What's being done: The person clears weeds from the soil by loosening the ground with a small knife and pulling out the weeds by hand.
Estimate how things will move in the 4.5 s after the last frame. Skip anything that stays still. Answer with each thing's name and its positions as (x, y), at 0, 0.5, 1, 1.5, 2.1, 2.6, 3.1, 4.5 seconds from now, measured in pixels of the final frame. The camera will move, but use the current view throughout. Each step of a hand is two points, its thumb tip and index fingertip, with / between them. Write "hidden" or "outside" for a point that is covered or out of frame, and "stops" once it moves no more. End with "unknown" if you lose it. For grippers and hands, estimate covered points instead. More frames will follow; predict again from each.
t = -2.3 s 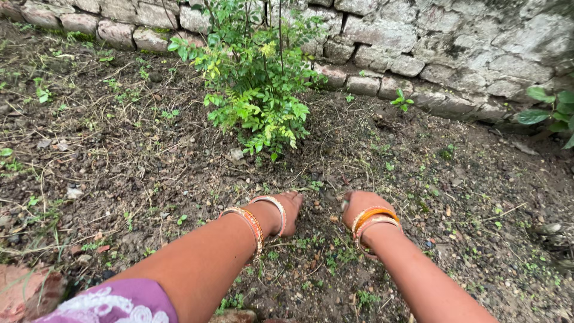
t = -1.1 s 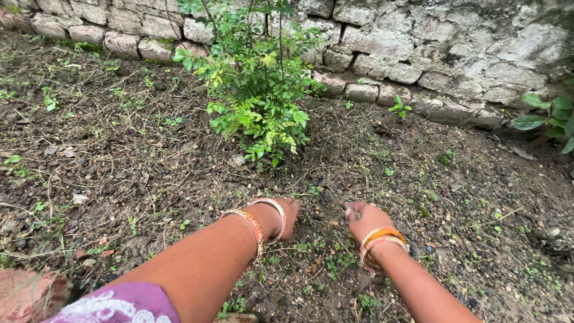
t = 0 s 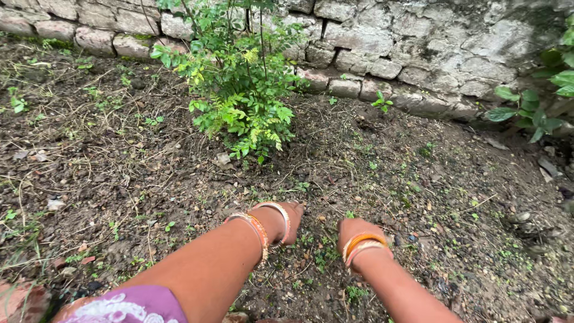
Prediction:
small knife with teal handle: (340, 226) (347, 232) (336, 235) (324, 221) (329, 197) (332, 219) (343, 211) (330, 199)
left hand: (288, 233)/(300, 207) (281, 235)/(291, 204) (291, 242)/(301, 214) (279, 239)/(288, 212) (263, 235)/(275, 206) (272, 233)/(284, 207) (286, 228)/(295, 202) (278, 231)/(288, 200)
right hand: (348, 241)/(351, 237) (353, 233)/(350, 230) (343, 244)/(339, 238) (328, 225)/(327, 219) (335, 202)/(335, 196) (336, 221)/(336, 217) (350, 214)/(353, 216) (336, 207)/(331, 203)

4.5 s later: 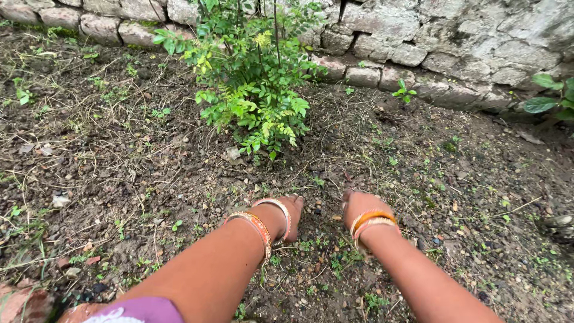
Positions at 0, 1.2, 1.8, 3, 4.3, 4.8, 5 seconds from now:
small knife with teal handle: (345, 197) (366, 195) (371, 235) (440, 265) (441, 257) (433, 254) (450, 246)
left hand: (289, 232)/(299, 197) (319, 235)/(329, 202) (338, 251)/(350, 217) (405, 281)/(417, 236) (394, 267)/(402, 228) (384, 288)/(392, 236) (393, 290)/(397, 236)
right hand: (352, 207)/(347, 202) (374, 202)/(370, 200) (377, 239)/(375, 234) (437, 287)/(433, 279) (453, 262)/(447, 257) (438, 262)/(432, 248) (452, 249)/(447, 238)

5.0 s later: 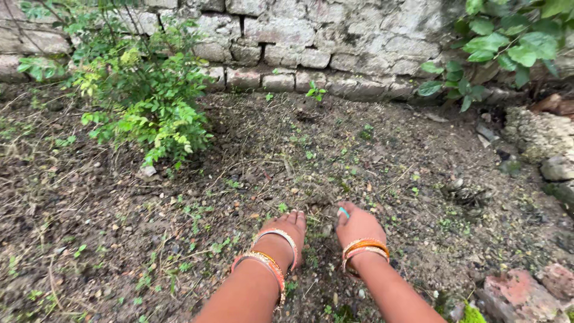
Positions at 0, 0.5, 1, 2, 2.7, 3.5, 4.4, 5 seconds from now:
small knife with teal handle: (342, 211) (341, 221) (342, 207) hidden hidden (374, 220) (380, 203) (385, 192)
left hand: (296, 260)/(299, 211) (305, 254)/(309, 210) (307, 257)/(309, 212) (297, 255)/(302, 210) (321, 255)/(322, 211) (349, 263)/(349, 219) (355, 265)/(351, 220) (354, 265)/(351, 218)
right hand: (342, 213)/(341, 205) (351, 232)/(344, 227) (346, 213)/(342, 206) (326, 220)/(322, 216) (376, 233)/(375, 225) (395, 236)/(395, 231) (404, 229)/(402, 226) (393, 194)/(390, 194)

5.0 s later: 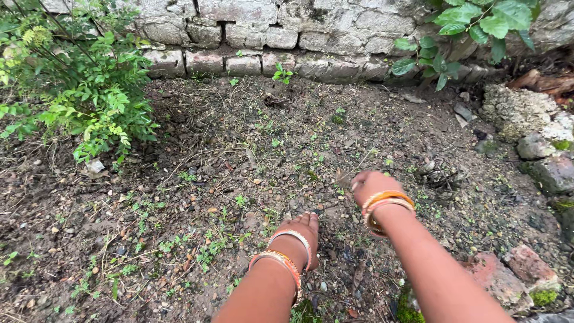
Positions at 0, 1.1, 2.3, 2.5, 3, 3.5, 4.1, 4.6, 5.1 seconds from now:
small knife with teal handle: (350, 183) (308, 214) (273, 226) (260, 239) (252, 237) (227, 251) (202, 267) (196, 258) (188, 244)
left hand: (313, 264)/(314, 212) (282, 252)/(284, 209) (215, 273)/(225, 226) (208, 280)/(215, 231) (193, 284)/(206, 228) (174, 300)/(191, 240) (171, 301)/(182, 255) (163, 287)/(172, 239) (142, 300)/(150, 259)
right hand: (357, 186)/(356, 186) (319, 221)/(314, 216) (282, 229)/(274, 222) (271, 256)/(274, 251) (262, 250)/(257, 240) (236, 265)/(236, 259) (211, 279)/(208, 270) (200, 260)/(196, 253) (193, 246)/(193, 234)

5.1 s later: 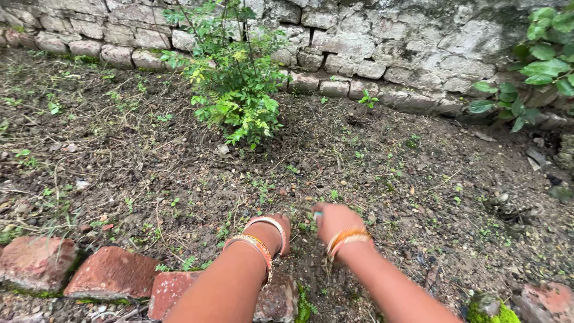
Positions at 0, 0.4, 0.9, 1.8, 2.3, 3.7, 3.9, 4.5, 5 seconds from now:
small knife with teal handle: (316, 215) (295, 239) (295, 234) (276, 233) (284, 216) (243, 214) (243, 226) (256, 220) (257, 204)
left hand: (283, 249)/(281, 224) (273, 251)/(273, 227) (270, 249)/(271, 229) (256, 243)/(257, 223) (255, 241)/(257, 216) (211, 221)/(223, 184) (219, 209)/(229, 177) (207, 213)/(222, 178) (195, 216)/(212, 184)
right hand: (322, 217)/(318, 209) (301, 249)/(294, 241) (299, 234)/(293, 227) (286, 242)/(280, 238) (286, 219)/(283, 213) (245, 215)/(242, 207) (251, 232)/(246, 227) (260, 223)/(258, 217) (254, 207)/(253, 199)

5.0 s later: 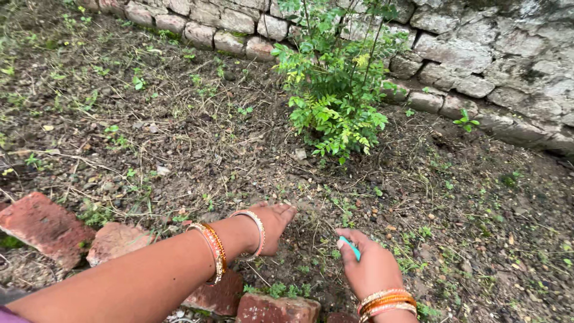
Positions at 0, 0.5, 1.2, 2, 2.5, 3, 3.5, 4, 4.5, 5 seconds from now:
small knife with teal handle: (345, 244) (342, 276) (338, 266) (345, 263) (346, 265) (348, 270) (339, 262) (312, 260) (300, 283) (298, 281)
small weed sprig: hidden hidden (315, 247) (333, 243) (329, 242) (319, 254) (295, 247) (268, 256) hidden hidden
left hand: (272, 242)/(291, 206) (276, 258)/(280, 241) (293, 257)/(307, 246) (308, 252)/(307, 252) (307, 258)/(309, 256) (300, 260)/(303, 255) (281, 250)/(280, 238) (264, 268)/(254, 255) (277, 298)/(260, 282) (267, 283)/(266, 273)
right hand: (343, 249)/(340, 236) (349, 282)/(349, 284) (345, 274)/(348, 275) (347, 269)/(350, 269) (347, 269)/(353, 268) (344, 271)/(349, 269) (335, 263)/(341, 260) (306, 265)/(313, 258) (286, 300)/(296, 286) (286, 291)/(296, 282)

